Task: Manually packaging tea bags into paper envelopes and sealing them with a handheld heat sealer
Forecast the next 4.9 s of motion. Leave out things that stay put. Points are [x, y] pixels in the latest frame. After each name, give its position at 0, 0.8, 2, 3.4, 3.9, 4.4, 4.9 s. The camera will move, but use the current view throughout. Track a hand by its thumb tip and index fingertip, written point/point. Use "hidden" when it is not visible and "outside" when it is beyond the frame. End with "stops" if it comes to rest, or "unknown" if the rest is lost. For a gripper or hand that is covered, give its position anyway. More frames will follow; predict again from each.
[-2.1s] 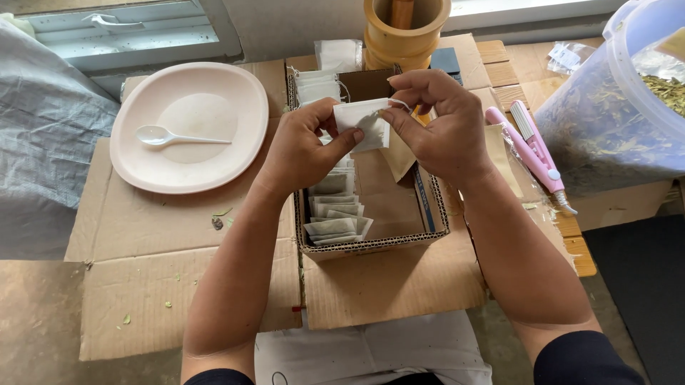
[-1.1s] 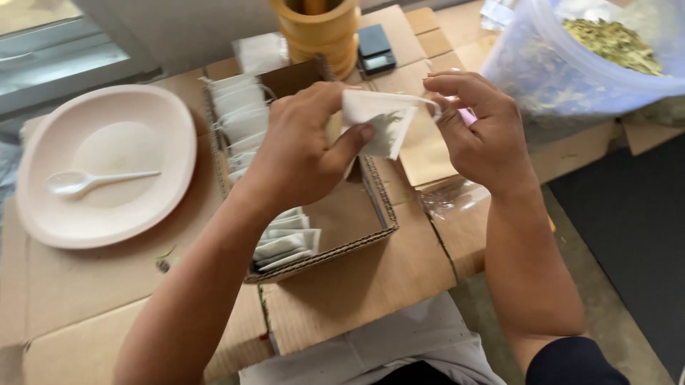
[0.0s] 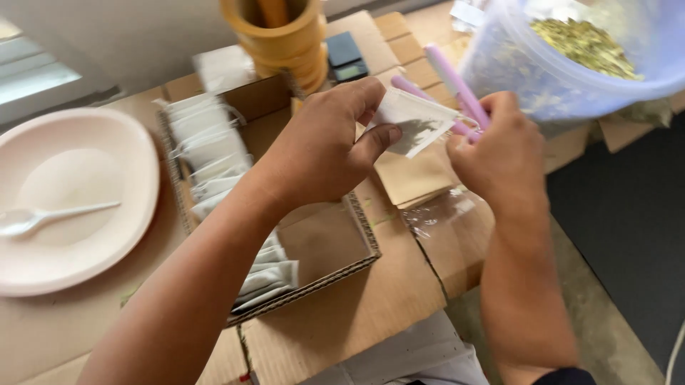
white drawstring tea bag: [412, 122] [250, 179] [275, 198] [271, 198] [274, 203] [260, 191] [257, 192]
pink handheld heat sealer: [455, 107] [304, 154] [282, 170] [281, 175] [282, 181] [271, 166] [268, 166]
left hand: [391, 130]/[370, 131] [244, 190]/[230, 194] [254, 193]/[251, 180] [253, 195]/[246, 194] [265, 216]/[246, 172] [245, 199]/[230, 163] [238, 197]/[227, 162]
right hand: [459, 137]/[479, 116] [294, 190]/[287, 104] [288, 183]/[282, 148] [286, 191]/[283, 153] [286, 196]/[282, 161] [279, 186]/[287, 134] [274, 189]/[282, 138]

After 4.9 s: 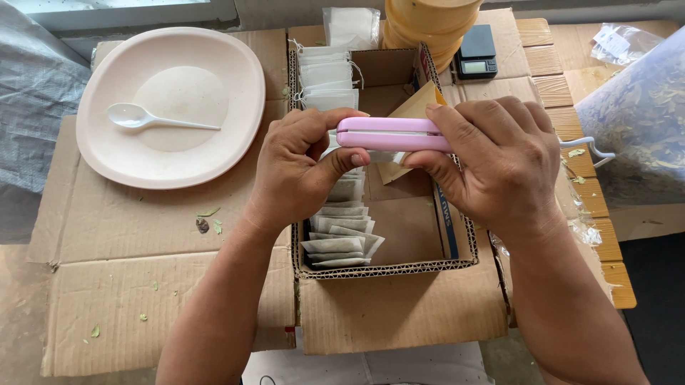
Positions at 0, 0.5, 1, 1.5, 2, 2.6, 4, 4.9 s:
white drawstring tea bag: [385, 156] [385, 155] [382, 154] [376, 143] stops
pink handheld heat sealer: [413, 134] [414, 132] [413, 131] [403, 115] stops
left hand: [366, 155]/[361, 118] [366, 152]/[362, 117] [364, 148]/[357, 112] [356, 140]/[346, 105] [358, 143]/[348, 104] [357, 137]/[348, 106] stops
right hand: [409, 159]/[431, 110] [407, 158]/[430, 112] [408, 156]/[433, 106] [401, 133]/[415, 86] [411, 134]/[418, 89] [407, 135]/[417, 95] stops

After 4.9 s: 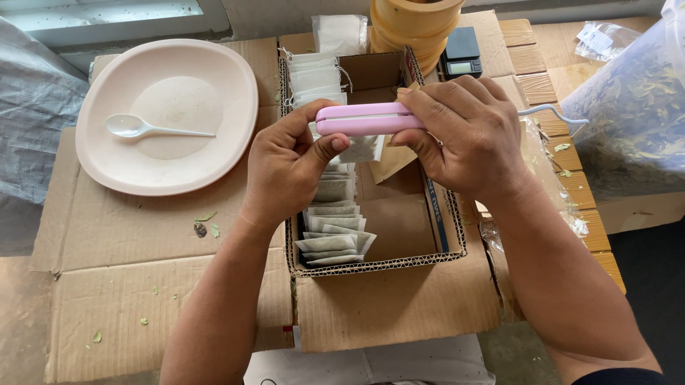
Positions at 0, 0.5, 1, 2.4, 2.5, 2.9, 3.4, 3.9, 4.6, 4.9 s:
left hand: [346, 137]/[340, 108] [346, 137]/[340, 107] [346, 138]/[339, 109] [347, 139]/[341, 107] [347, 138]/[341, 108] [347, 138]/[341, 108] [347, 138]/[341, 108] [346, 139]/[340, 108] [347, 140]/[341, 108] [357, 154]/[320, 74]
right hand: [392, 134]/[402, 97] [391, 133]/[403, 96] [392, 135]/[402, 95] [391, 134]/[403, 95] [393, 133]/[403, 97] [394, 135]/[403, 95] [393, 134]/[402, 95] [392, 133]/[402, 95] [393, 134]/[403, 94] [406, 129]/[418, 86]

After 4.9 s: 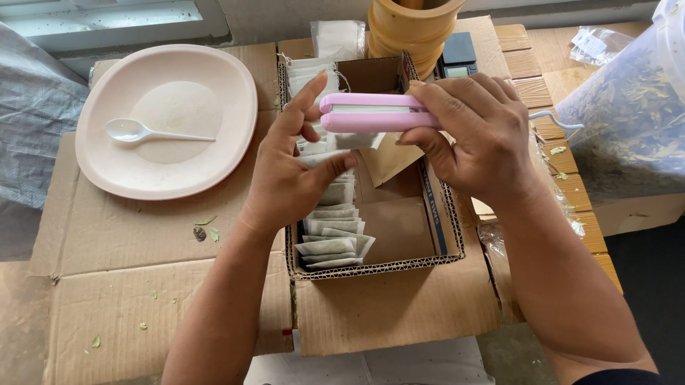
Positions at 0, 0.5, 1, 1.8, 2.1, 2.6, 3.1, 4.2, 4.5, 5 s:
white drawstring tea bag: [356, 138] [358, 136] [358, 129] [358, 129] [361, 129] [433, 142] [449, 129] [425, 127] stops
pink handheld heat sealer: [394, 113] [418, 100] [505, 103] [534, 133] [514, 137] [496, 124] [515, 127] [517, 146] [518, 149] [523, 159]
left hand: [355, 158]/[319, 80] [340, 143]/[340, 145] [346, 144]/[332, 152] [345, 144]/[329, 151] [348, 145]/[335, 151] [409, 151]/[399, 143] [426, 142]/[416, 139] [407, 146]/[386, 145] [407, 147]/[385, 145] [410, 149]/[388, 151]
right hand: [403, 133]/[414, 91] [421, 127]/[434, 73] [493, 134]/[540, 75] [524, 144]/[547, 144] [506, 152]/[521, 151] [487, 137]/[514, 153] [499, 142]/[526, 153] [520, 128]/[534, 106] [519, 173]/[532, 143] [503, 162]/[543, 145]

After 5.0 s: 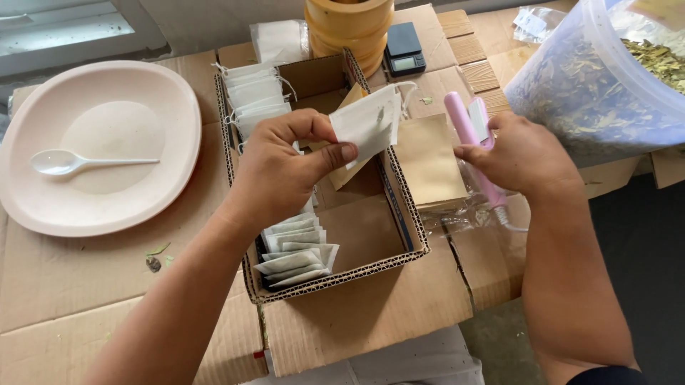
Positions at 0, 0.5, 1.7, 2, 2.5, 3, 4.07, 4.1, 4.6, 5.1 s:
white drawstring tea bag: [367, 125] [364, 132] [358, 141] [356, 135] [309, 131] [306, 140] [311, 122] [311, 121] [304, 115] [311, 116]
pink handheld heat sealer: [475, 144] [488, 147] [460, 143] [439, 145] [441, 144] [436, 148] [400, 125] stops
brown paper envelope: [347, 171] [347, 171] [347, 171] [347, 171] [347, 171] [347, 171] [347, 171] [347, 171] [347, 171] [327, 157]
left hand: [356, 148]/[333, 153] [351, 156]/[330, 157] [345, 164]/[325, 166] [343, 160]/[320, 159] [298, 153]/[278, 154] [292, 157]/[269, 160] [296, 135]/[276, 140] [296, 133]/[276, 138] [296, 126]/[281, 128] [301, 129]/[276, 135]
right hand: [456, 149]/[493, 128] [469, 120]/[492, 94] [451, 150]/[485, 108] [440, 159]/[461, 113] [437, 162]/[456, 122] [440, 169]/[450, 136] [368, 150]/[369, 97] [364, 147]/[366, 92] [328, 96]/[333, 93] [346, 132]/[358, 124]

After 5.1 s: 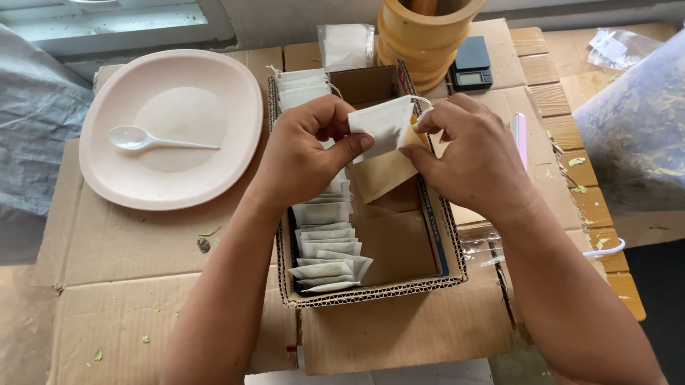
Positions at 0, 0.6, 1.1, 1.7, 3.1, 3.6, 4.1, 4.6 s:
white drawstring tea bag: [381, 127] [356, 110] [374, 130] [372, 125] [369, 129] [364, 141] [381, 138] [382, 124]
brown paper envelope: [387, 169] [386, 155] [374, 160] [372, 156] [372, 155] [371, 158] [379, 158] [379, 158]
left hand: [369, 139]/[344, 143] [342, 127]/[337, 123] [352, 120]/[356, 111] [347, 118]/[341, 111] [358, 148]/[355, 127] [356, 145]/[364, 139] [359, 146]/[355, 124] [359, 144]/[345, 130]
right hand: [409, 145]/[422, 139] [398, 143]/[406, 135] [401, 157]/[406, 155] [383, 159]/[389, 150] [399, 141]/[406, 137] [398, 136]/[395, 123] [410, 135]/[406, 130] [405, 134]/[414, 97]

